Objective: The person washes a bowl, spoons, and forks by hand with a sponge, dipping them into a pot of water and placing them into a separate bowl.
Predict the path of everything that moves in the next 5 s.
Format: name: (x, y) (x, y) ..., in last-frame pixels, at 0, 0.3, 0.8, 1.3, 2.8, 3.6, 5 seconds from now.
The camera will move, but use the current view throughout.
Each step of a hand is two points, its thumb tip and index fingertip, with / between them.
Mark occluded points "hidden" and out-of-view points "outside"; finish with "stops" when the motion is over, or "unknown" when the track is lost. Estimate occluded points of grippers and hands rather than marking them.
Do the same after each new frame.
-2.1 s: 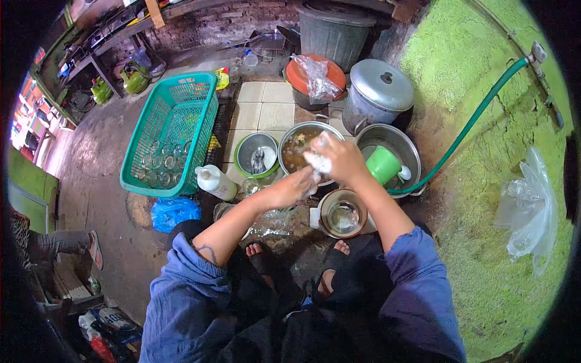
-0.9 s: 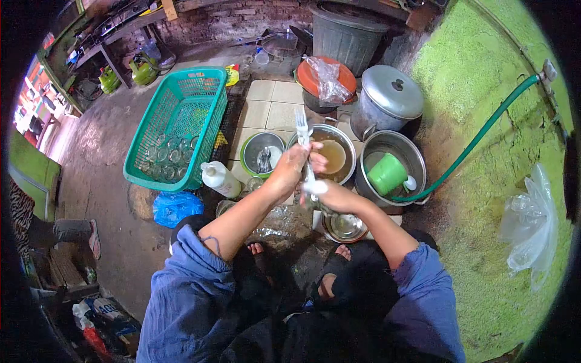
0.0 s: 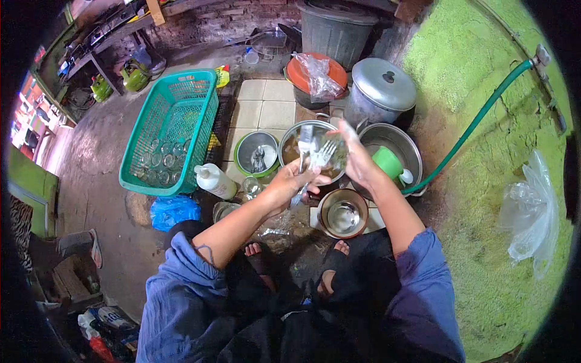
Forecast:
soapy green sponge: (340, 150) (328, 160) (358, 140) (330, 153) (322, 161) (340, 157) (357, 160)
bunch of metal forks and spoons: (310, 163) (305, 157) (319, 162) (320, 178) (306, 153) (302, 165) hidden
left hand: (320, 171)/(322, 168) (315, 168)/(316, 172) (313, 171)/(320, 177) (314, 183)/(306, 199) (310, 162)/(307, 156) (302, 177)/(305, 176) (304, 155)/(308, 147)
right hand: (340, 126)/(327, 133) (314, 164)/(312, 157) (352, 128)/(348, 125) (330, 175)/(320, 147) (313, 151)/(313, 135) (329, 170)/(327, 156) (353, 163)/(357, 159)

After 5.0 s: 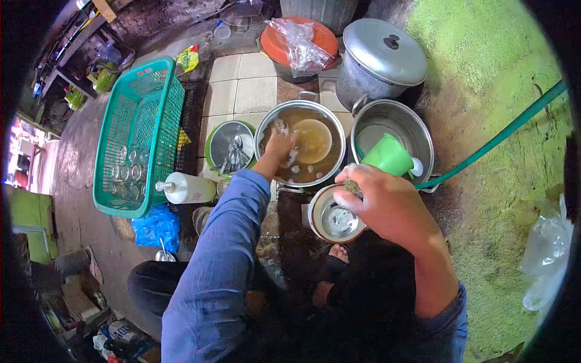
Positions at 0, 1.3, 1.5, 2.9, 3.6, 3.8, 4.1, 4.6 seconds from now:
soapy green sponge: (351, 187) (360, 173) (350, 170) (266, 238) (315, 154) (277, 221) (287, 202) (300, 211)
bunch of metal spoons: hidden (298, 138) (293, 141) (257, 215) (286, 233) (271, 237) (270, 235) (276, 221)
left hand: (288, 145)/(293, 134) (302, 143)/(301, 145) (293, 141)/(299, 149) (261, 205)/(275, 206) (290, 241)/(305, 242) (280, 236)/(299, 247) (286, 236)/(305, 243) (277, 224)/(293, 233)
right hand: (344, 195)/(351, 183) (352, 177)/(358, 169) (347, 175)/(352, 164) (267, 241)/(260, 228) (296, 160)/(302, 141) (267, 237)/(252, 211) (288, 213)/(282, 195) (292, 216)/(282, 192)

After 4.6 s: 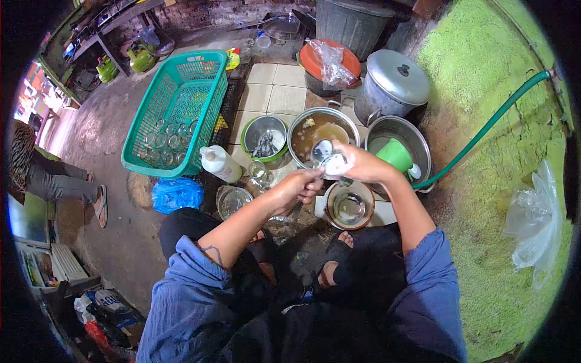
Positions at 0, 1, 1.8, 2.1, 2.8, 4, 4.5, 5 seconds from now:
soapy green sponge: (339, 162) (305, 214) (343, 185) (345, 190) (345, 189) (375, 142) (331, 161) (337, 168)
bunch of metal spoons: (320, 169) (280, 161) hidden hidden hidden hidden hidden hidden
bunch of metal forks and a spoon: hidden hidden hidden hidden hidden (335, 119) (322, 148) (314, 173)
left hand: (321, 170)/(330, 180) (281, 152)/(285, 154) (297, 135)/(298, 131) (305, 148)/(305, 146) (312, 159)/(311, 152) (330, 125)/(327, 130) (314, 160)/(318, 166) (300, 181)/(309, 170)
right hand: (332, 165)/(328, 147) (290, 202)/(295, 217) (343, 184)/(349, 187) (343, 185)/(348, 187) (344, 186)/(349, 188) (373, 142)/(378, 149) (320, 154)/(315, 159) (329, 170)/(337, 158)

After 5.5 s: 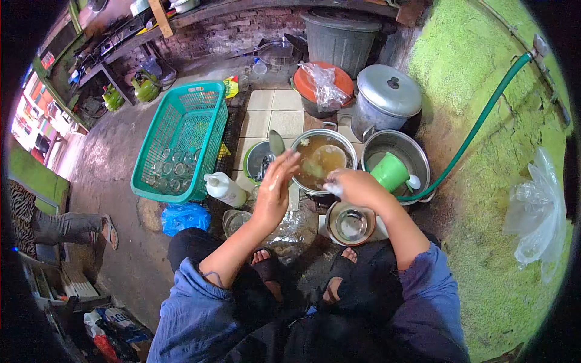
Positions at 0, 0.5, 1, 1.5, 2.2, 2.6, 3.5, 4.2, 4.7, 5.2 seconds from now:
soapy green sponge: (334, 187) (322, 192) (312, 182) (259, 179) (216, 176) (292, 175) (296, 186) (323, 155) (334, 152) (346, 146)
bunch of metal forks and a spoon: (281, 156) (311, 168) (312, 159) (266, 144) (231, 137) (258, 143) (284, 154) (308, 160) (297, 153) (325, 167)
left hand: (290, 180)/(302, 159) (301, 176)/(296, 153) (307, 179)/(305, 159) (268, 145)/(275, 156) (235, 142)/(244, 143) (261, 148)/(271, 157) (286, 152)/(294, 148) (305, 160)/(315, 168) (304, 160)/(308, 167) (327, 174)/(323, 182)
right hand: (330, 189)/(332, 183) (309, 176)/(304, 180) (304, 168)/(311, 160) (269, 172)/(266, 173) (209, 174)/(214, 174) (282, 156)/(280, 163) (302, 189)/(293, 172) (323, 144)/(329, 142) (346, 130)/(341, 133) (354, 128)/(343, 128)

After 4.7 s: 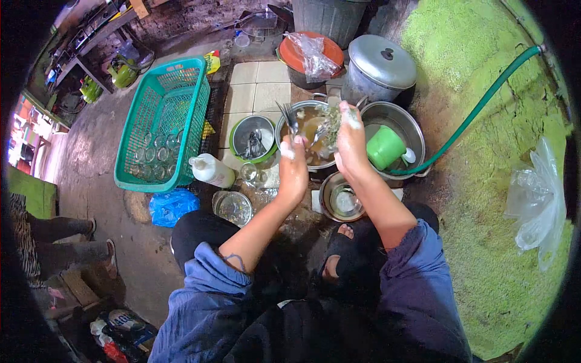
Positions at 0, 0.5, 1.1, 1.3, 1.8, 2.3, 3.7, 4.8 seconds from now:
soapy green sponge: (332, 127) (345, 121) (335, 126) (328, 131) (337, 121) (337, 149) (303, 164) (341, 160)
bunch of metal forks and a spoon: (291, 130) (322, 143) (308, 135) (320, 135) (323, 142) (322, 141) (290, 131) (255, 139)
left hand: (299, 137)/(303, 144) (324, 151)/(320, 160) (305, 132)/(308, 157) (315, 141)/(316, 168) (329, 155)/(330, 162) (321, 153)/(328, 167) (291, 129)/(301, 138) (274, 128)/(274, 127)
right hand: (347, 103)/(340, 106) (354, 101)/(342, 101) (324, 121)/(324, 113) (322, 117)/(321, 112) (319, 111)/(326, 127) (319, 140)/(316, 135) (289, 167)/(284, 159) (338, 158)/(344, 155)

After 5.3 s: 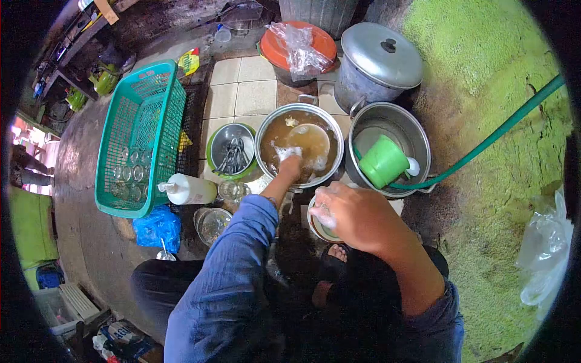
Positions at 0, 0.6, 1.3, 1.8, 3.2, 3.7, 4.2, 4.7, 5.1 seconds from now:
soapy green sponge: (322, 214) (328, 218) (351, 178) (346, 143) (313, 150) (289, 171) (326, 196) (342, 173) (300, 178)
metal spoons and fork bunch: hidden hidden (295, 164) (287, 180) (294, 212) (284, 210) stops
left hand: (300, 169)/(297, 164) (286, 176)/(296, 168) (288, 172)/(287, 168) (279, 202)/(282, 216) (293, 228)/(294, 227) (285, 225)/(294, 225) (275, 222)/(285, 227) (269, 220)/(276, 232) (286, 228)/(280, 237)
right hand: (317, 211)/(327, 200) (324, 213)/(333, 202) (347, 176)/(360, 176) (332, 138)/(342, 133) (303, 136)/(312, 128) (284, 166)/(291, 151) (298, 196)/(298, 190) (307, 161)/(321, 154) (266, 179)/(297, 186)

